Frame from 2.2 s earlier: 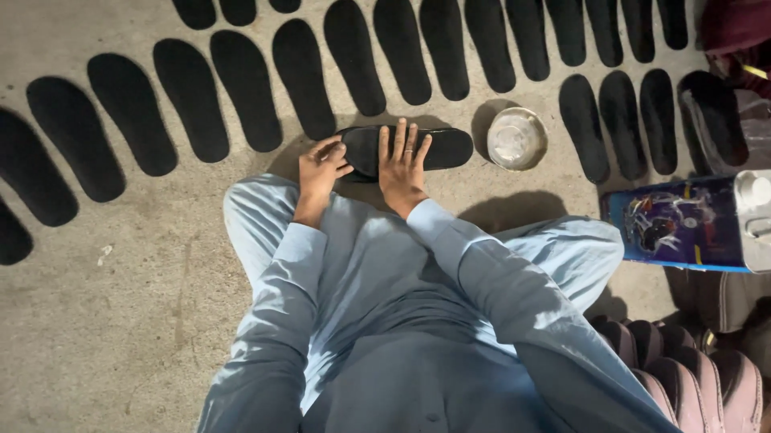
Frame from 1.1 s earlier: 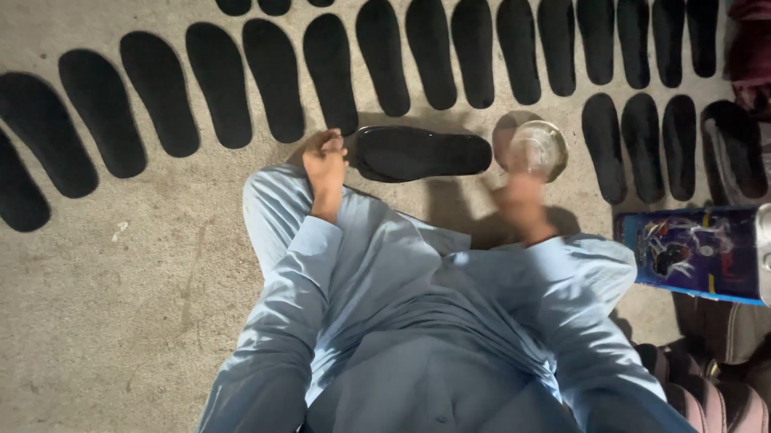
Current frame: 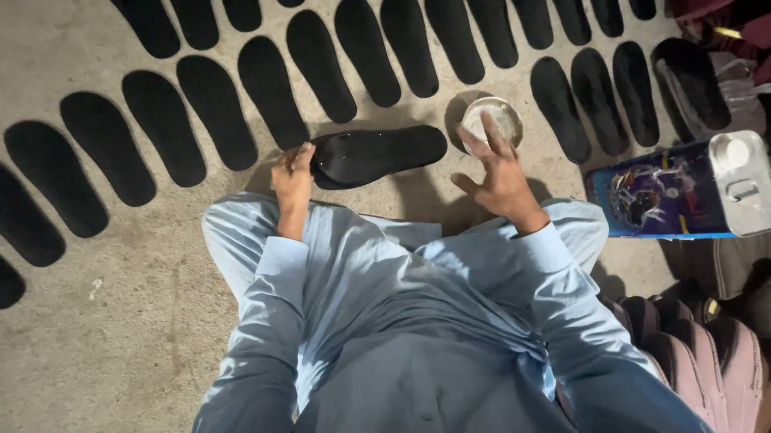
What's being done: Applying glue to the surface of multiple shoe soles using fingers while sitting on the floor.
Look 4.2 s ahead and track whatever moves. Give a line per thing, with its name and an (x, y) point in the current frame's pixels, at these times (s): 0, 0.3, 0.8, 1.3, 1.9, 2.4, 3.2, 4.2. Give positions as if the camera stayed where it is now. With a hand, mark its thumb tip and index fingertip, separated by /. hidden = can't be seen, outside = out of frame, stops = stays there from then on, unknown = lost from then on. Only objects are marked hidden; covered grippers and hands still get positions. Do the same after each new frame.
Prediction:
left hand: (308, 145)/(307, 150) (308, 140)/(311, 144) (306, 143)/(309, 147) (303, 145)/(309, 150) (303, 146)/(306, 151) (301, 146)/(303, 149) (292, 142)/(306, 150) (305, 156)/(310, 151)
right hand: (451, 179)/(456, 126) (440, 192)/(427, 140) (447, 199)/(433, 157) (450, 190)/(438, 147) (401, 205)/(387, 168) (378, 218)/(356, 175) (360, 205)/(346, 167) (488, 161)/(509, 118)

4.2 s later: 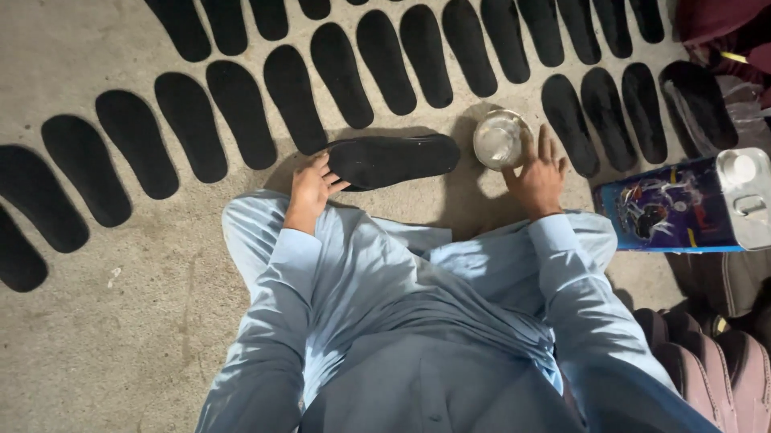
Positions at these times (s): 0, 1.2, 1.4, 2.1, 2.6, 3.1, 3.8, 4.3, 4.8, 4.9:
left hand: (326, 157)/(330, 153) (290, 163)/(291, 157) (286, 161)/(285, 159) (281, 160)/(281, 157) (281, 161)/(285, 156) (287, 158)/(288, 156) (287, 161)/(287, 157) (289, 158)/(291, 156) (294, 158)/(296, 157) (295, 158)/(296, 157)
right hand: (503, 169)/(524, 128) (357, 187)/(336, 162) (353, 193)/(323, 172) (352, 185)/(326, 159) (393, 208)/(368, 192) (404, 189)/(395, 149) (382, 206)/(359, 188) (441, 187)/(438, 148) (463, 200)/(454, 145) (465, 205)/(460, 150)

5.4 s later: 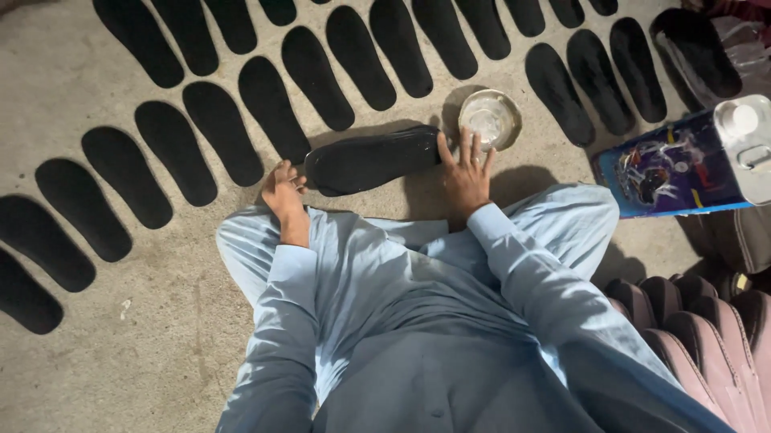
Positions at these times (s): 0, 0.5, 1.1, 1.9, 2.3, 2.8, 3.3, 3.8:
black shoe sole: (373, 159) (373, 159) (373, 159) (373, 158) (372, 158) (379, 154) (476, 70) (494, 14)
left hand: (285, 167)/(289, 163) (283, 167)/(288, 165) (285, 168)/(288, 165) (301, 166)/(301, 171) (302, 160)/(300, 169) (323, 154)/(312, 146) (463, 58)/(457, 25) outside
right hand: (447, 176)/(439, 133) (441, 205)/(427, 166) (389, 215)/(367, 190) (470, 167)/(486, 110) (499, 163)/(535, 115) (567, 158)/(644, 118) (535, 134)/(561, 111) (524, 103)/(535, 80)

